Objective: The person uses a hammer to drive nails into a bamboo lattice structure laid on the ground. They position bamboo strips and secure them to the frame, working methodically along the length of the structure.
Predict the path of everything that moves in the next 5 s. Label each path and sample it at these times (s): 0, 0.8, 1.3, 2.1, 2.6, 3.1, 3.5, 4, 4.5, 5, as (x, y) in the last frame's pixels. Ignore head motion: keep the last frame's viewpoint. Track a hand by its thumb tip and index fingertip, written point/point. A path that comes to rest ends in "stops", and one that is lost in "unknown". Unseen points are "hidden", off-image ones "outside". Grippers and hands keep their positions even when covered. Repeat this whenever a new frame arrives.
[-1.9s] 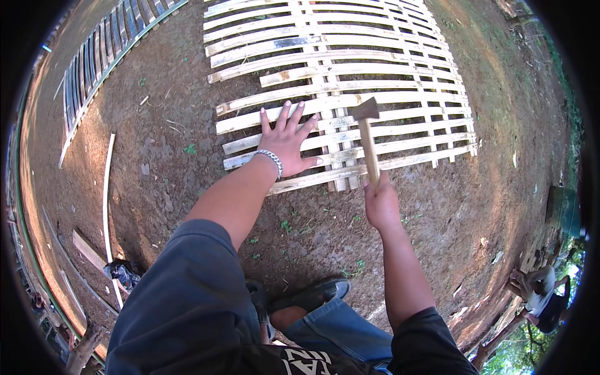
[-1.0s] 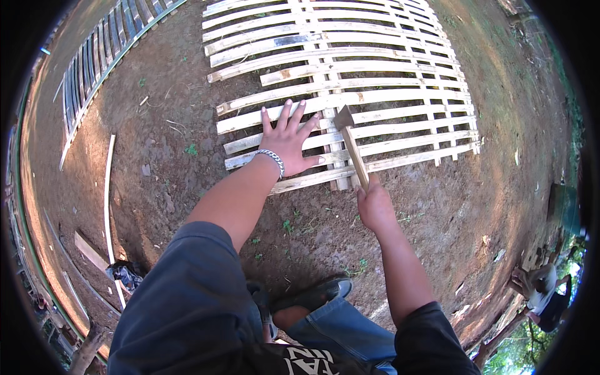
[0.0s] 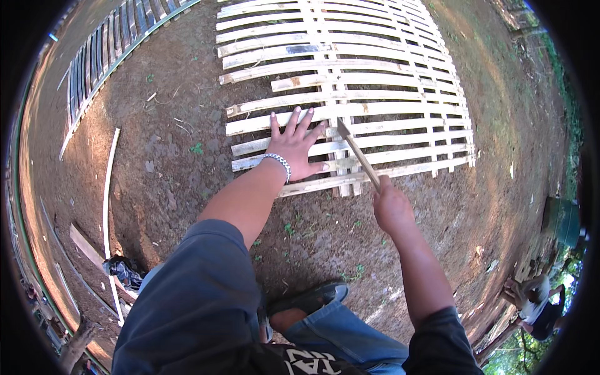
wooden-handled hatchet: (359, 155) (361, 156) (366, 131) (390, 126) (380, 121) (366, 119) (376, 107) (386, 116) (356, 95) (350, 94)
right hand: (376, 193)/(382, 184) (368, 194)/(376, 182) (370, 166)/(378, 159) (376, 156)/(376, 160) (371, 160)/(378, 159) (374, 158)/(383, 157) (388, 146)/(394, 146) (378, 157)/(386, 157) (371, 142)/(378, 125) (382, 123)/(388, 124)

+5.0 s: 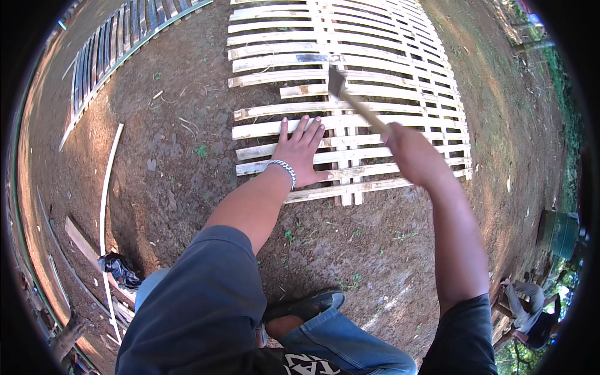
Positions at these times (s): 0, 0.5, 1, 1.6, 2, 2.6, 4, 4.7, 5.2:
wooden-handled hatchet: (357, 107) (397, 89) (364, 130) (355, 148) (369, 140) (377, 115) (375, 121) (366, 128) (381, 118)
right hand: (387, 136)/(392, 138) (394, 129)/(395, 137) (380, 156)/(387, 155) (369, 178)/(377, 176) (375, 172)/(381, 175) (375, 151)/(379, 149) (389, 146)/(390, 152) (376, 156)/(381, 156) (374, 158)/(379, 162)

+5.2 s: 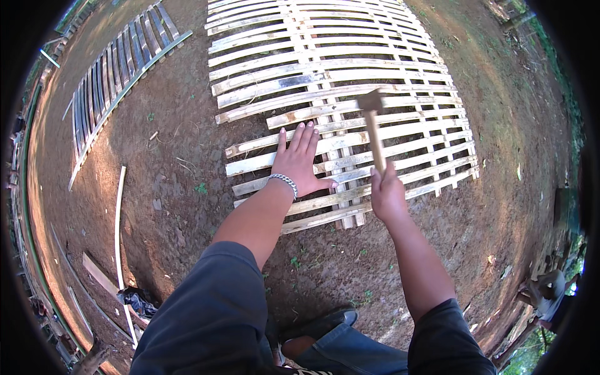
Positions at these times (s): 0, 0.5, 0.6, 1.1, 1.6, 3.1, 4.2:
wooden-handled hatchet: (374, 132) (346, 136) (355, 127) (357, 122) (351, 128) (346, 151) (361, 114)
right hand: (370, 176)/(378, 178) (359, 172)/(368, 169) (358, 171)/(367, 169) (363, 161)/(370, 152) (376, 148)/(381, 148) (358, 184)/(367, 181) (368, 150)/(374, 150)

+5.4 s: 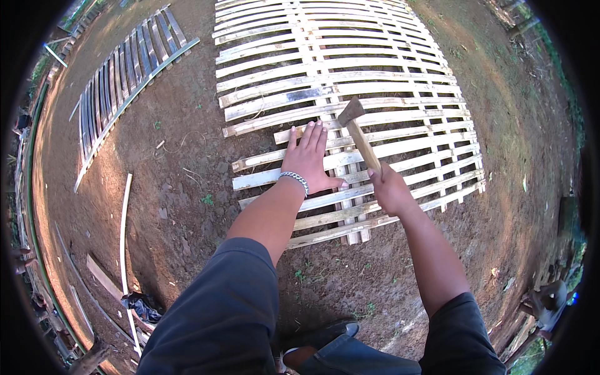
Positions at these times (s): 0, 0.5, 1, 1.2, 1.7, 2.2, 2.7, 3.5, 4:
wooden-handled hatchet: (361, 141) (376, 123) (349, 101) (342, 111) (358, 106) (355, 145) (363, 130) (401, 349) (412, 278)
right hand: (372, 167)/(377, 171) (373, 164)/(381, 168) (371, 140)/(377, 130) (371, 147)/(378, 142) (379, 138)/(388, 141) (370, 174)/(381, 169) (368, 170)/(378, 171) (390, 367)/(390, 369) (408, 315)/(417, 300)

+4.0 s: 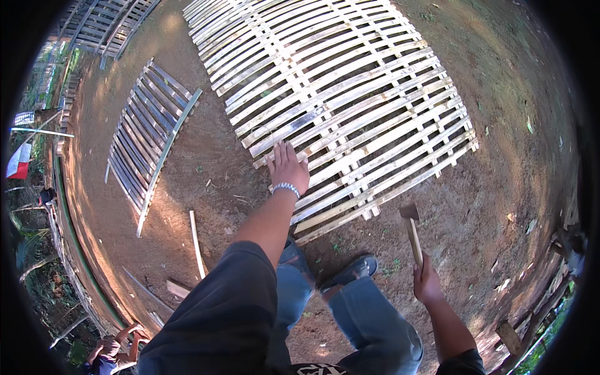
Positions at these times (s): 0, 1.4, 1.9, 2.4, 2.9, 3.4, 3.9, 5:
wooden-handled hatchet: (414, 238) (352, 124) (374, 92) (353, 132) (357, 122) (350, 125) (378, 108) (356, 121)
left hand: (304, 161)/(286, 145) (311, 123)/(295, 109) (307, 124)/(291, 111) (309, 122)/(294, 109) (317, 130)/(294, 110) (317, 135)/(295, 111) unknown
right hand: (415, 268)/(422, 255) (366, 142)/(369, 142) (371, 119)/(371, 123) (367, 146)/(369, 148) (365, 148)/(368, 145) (360, 151)/(367, 141) (366, 142)/(371, 140) (358, 154)/(366, 143)

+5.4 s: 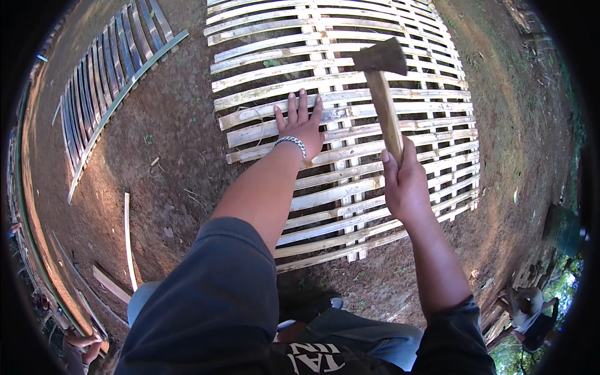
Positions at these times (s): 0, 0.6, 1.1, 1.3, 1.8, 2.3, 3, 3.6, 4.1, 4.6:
wooden-handled hatchet: (385, 105) (380, 118) (364, 164) (395, 117) (405, 115) (397, 113) (348, 136) (364, 113) (355, 126) (387, 126)
right hand: (382, 160)/(391, 151) (388, 170)/(397, 160) (374, 197)/(383, 184) (388, 164)/(398, 151) (390, 154)/(398, 145) (387, 160)/(398, 147) (373, 166)/(379, 156) (378, 156)/(386, 150) (372, 169)/(381, 157) (373, 168)/(384, 156)

